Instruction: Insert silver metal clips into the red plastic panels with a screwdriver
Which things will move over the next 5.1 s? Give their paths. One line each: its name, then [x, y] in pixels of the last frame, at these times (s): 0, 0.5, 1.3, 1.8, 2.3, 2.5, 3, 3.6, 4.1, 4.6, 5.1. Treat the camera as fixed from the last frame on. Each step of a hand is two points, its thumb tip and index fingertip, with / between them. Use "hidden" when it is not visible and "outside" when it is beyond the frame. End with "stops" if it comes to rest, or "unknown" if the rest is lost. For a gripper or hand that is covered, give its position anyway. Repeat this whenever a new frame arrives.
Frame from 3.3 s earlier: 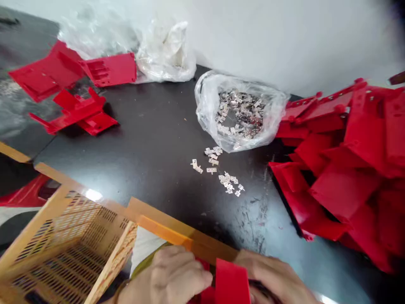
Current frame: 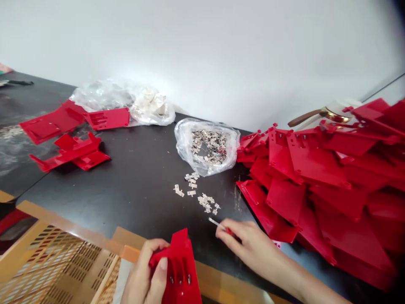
red plastic panel: [179, 279] [164, 268] [173, 274] [177, 278] [176, 272] [176, 272] [176, 272] [172, 266] [172, 270] [171, 275] [174, 275]
red-handled screwdriver: [223, 227] [189, 189] [182, 211] [180, 220] [181, 213] [182, 213] [181, 215] [191, 212] [185, 216] [190, 225] [186, 224]
left hand: [165, 255]/[170, 249] [154, 228]/[160, 230] [170, 216]/[175, 214] [171, 219]/[178, 218] [172, 218]/[178, 217] [172, 218]/[178, 217] [173, 223]/[178, 217] [169, 218]/[174, 216] [176, 222]/[180, 218] [175, 223]/[175, 224] [175, 224]/[174, 225]
right hand: [219, 228]/[220, 241] [191, 191]/[188, 193] [182, 212]/[179, 216] [183, 219]/[181, 222] [184, 214]/[183, 218] [185, 216]/[184, 220] [187, 218]/[190, 219] [189, 216]/[185, 209] [185, 222]/[178, 211] [207, 234]/[193, 226] [211, 244]/[196, 232]

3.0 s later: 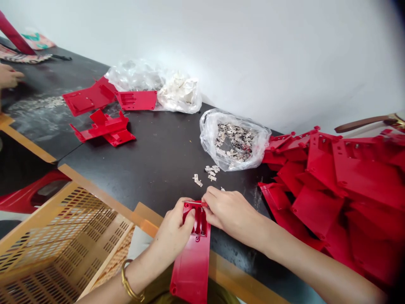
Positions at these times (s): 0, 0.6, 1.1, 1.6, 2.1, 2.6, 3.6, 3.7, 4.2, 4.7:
red plastic panel: [192, 253] [188, 248] [189, 251] [188, 255] [190, 256] [195, 254] [196, 268] [196, 271] [193, 287] [193, 278]
red-handled screwdriver: [200, 203] [212, 202] [205, 205] [210, 214] [206, 212] [206, 214] [254, 295] outside outside outside
left hand: [193, 209]/[196, 205] [189, 204]/[193, 203] [195, 209]/[199, 206] [195, 209]/[194, 210] [194, 210]/[193, 211] [199, 207]/[196, 210] [193, 300]/[212, 290] [194, 299]/[214, 292] outside outside
right hand: [206, 208]/[209, 209] [210, 206]/[206, 198] [205, 211]/[198, 199] [226, 226]/[212, 216] [230, 236]/[215, 222] [230, 235]/[213, 217] [259, 293]/[242, 302] [252, 301]/outside outside outside

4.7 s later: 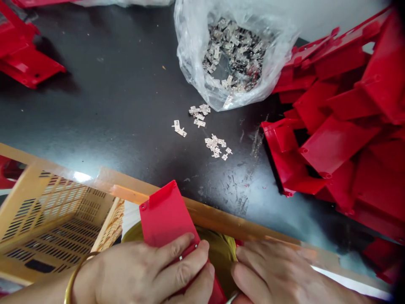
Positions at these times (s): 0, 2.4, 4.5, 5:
red plastic panel: [174, 236] hidden outside outside
red plastic panel: [13, 35] hidden hidden [111, 178]
red-handled screwdriver: [233, 297] hidden [247, 155] [226, 137]

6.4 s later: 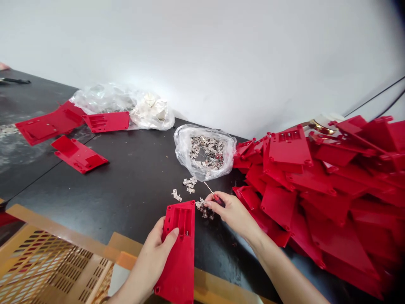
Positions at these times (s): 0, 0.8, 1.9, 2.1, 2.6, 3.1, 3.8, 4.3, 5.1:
red plastic panel: [177, 253] [185, 246] [185, 246] [185, 246] [176, 248] [176, 251] [171, 255] [179, 269] [186, 270]
red-handled screwdriver: [214, 196] [219, 194] [214, 200] [207, 193] [181, 197] [175, 202] [179, 207] [180, 225] [182, 229]
silver metal clip: [203, 203] [209, 201] [204, 201] [197, 198] [180, 201] hidden hidden hidden hidden
left hand: [181, 223]/[181, 219] [171, 214]/[165, 196] [193, 203]/[198, 209] [178, 202]/[185, 197] [175, 213]/[179, 213] [175, 214]/[178, 207] [170, 217]/[172, 206] [172, 230]/[174, 219] [174, 236]/[173, 225]
right hand: [206, 202]/[206, 206] [212, 201]/[210, 200] [204, 205]/[205, 210] [199, 197]/[201, 205] [182, 199]/[184, 205] [182, 202]/[182, 205] [191, 213]/[179, 207] [197, 235]/[180, 225] [204, 243]/[185, 230]

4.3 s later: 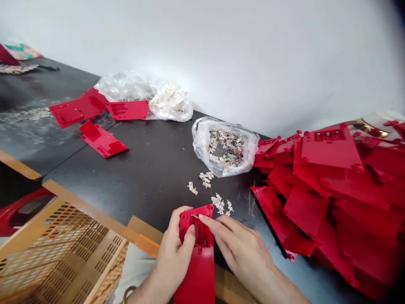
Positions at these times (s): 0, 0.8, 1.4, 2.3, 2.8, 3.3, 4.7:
red plastic panel: [197, 260] [205, 262] [207, 271] [206, 278] [205, 279] outside outside
red-handled screwdriver: [198, 218] [200, 222] [198, 226] [199, 233] [220, 267] outside hidden
left hand: [190, 222]/[191, 211] [191, 227]/[190, 216] [194, 234]/[192, 221] [192, 233]/[193, 226] [190, 285]/[194, 260] outside outside
right hand: [216, 230]/[198, 217] [223, 239]/[204, 223] [219, 251]/[202, 226] [222, 253]/[206, 235] unknown

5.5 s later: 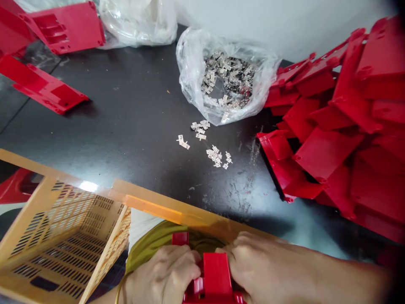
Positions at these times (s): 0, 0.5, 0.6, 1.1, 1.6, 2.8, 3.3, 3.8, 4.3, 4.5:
red plastic panel: [212, 277] [188, 249] [184, 244] [166, 222] [173, 213] [185, 225] [185, 222] [178, 221] [179, 226] [183, 228]
red-handled screwdriver: hidden hidden hidden [221, 136] [203, 131] [199, 166] [191, 177] [199, 176] [194, 181] [195, 184]
right hand: [225, 297]/[230, 284] [241, 279]/[248, 288] [237, 277]/[242, 282] [215, 145]/[213, 144] [202, 133]/[198, 134] [193, 169]/[189, 171] [200, 175]/[186, 175] [216, 185]/[196, 178] [226, 197]/[198, 178] [224, 203]/[200, 180]

